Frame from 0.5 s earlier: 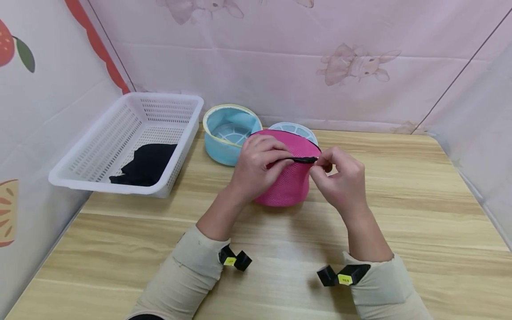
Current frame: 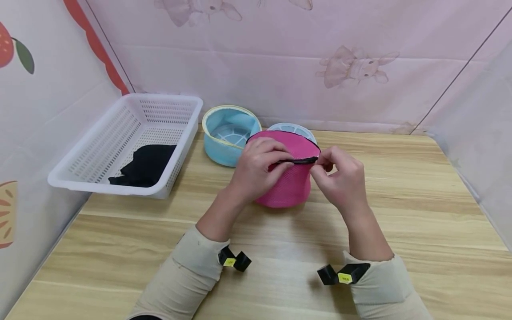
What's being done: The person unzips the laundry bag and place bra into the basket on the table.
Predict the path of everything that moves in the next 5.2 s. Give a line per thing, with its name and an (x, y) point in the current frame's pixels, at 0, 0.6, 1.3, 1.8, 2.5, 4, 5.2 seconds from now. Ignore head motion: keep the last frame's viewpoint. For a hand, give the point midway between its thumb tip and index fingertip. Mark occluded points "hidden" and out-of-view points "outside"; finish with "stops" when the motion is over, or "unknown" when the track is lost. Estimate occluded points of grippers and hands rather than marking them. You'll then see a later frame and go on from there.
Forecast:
pink mesh laundry bag: (285, 172) (287, 173) (287, 174) (291, 174) (299, 177) (304, 158) (293, 172)
left hand: (289, 161) (290, 168) (285, 160) (274, 160) (277, 181) (279, 152) (293, 165)
right hand: (316, 164) (313, 159) (304, 156) (322, 150) (337, 155) (349, 148) (320, 166)

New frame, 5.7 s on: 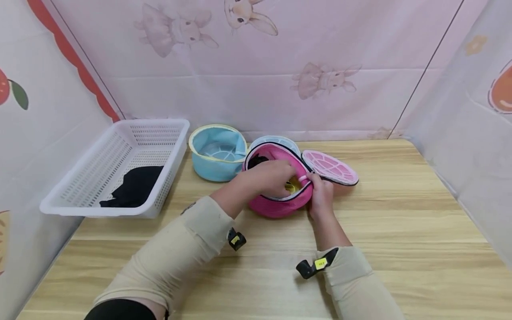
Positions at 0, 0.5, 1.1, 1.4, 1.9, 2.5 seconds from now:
rolled yellow bra: (292, 185) (289, 188) (287, 190) (286, 180) (286, 163) (253, 127)
left hand: (289, 188) (287, 189) (290, 188) (286, 178) (282, 156) (244, 122)

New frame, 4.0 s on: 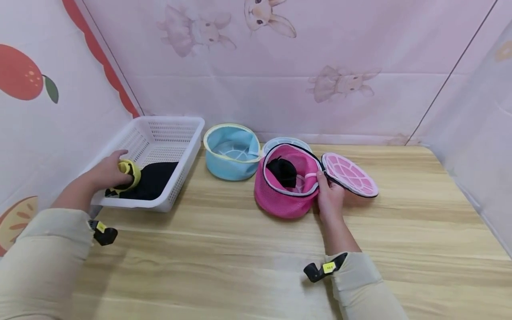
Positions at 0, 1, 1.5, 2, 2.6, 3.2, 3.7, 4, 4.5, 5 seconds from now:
rolled black bra: (282, 172) (282, 172) (282, 172) (290, 179) hidden hidden (281, 167) (282, 168) (282, 179) (300, 154)
left hand: (127, 164) (197, 137) (277, 149) (294, 181) (280, 180) (279, 182) (279, 182) (280, 181) (286, 182) (302, 162)

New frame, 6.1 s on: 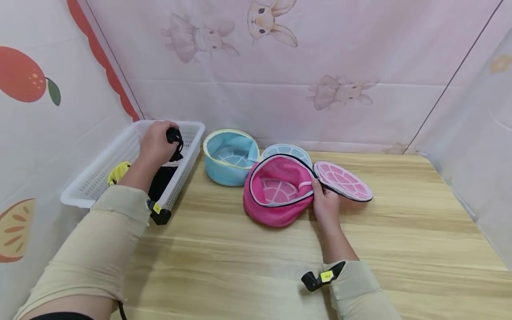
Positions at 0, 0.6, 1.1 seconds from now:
left hand: (174, 135) (167, 144) (173, 139)
right hand: (311, 177) (311, 177) (313, 188)

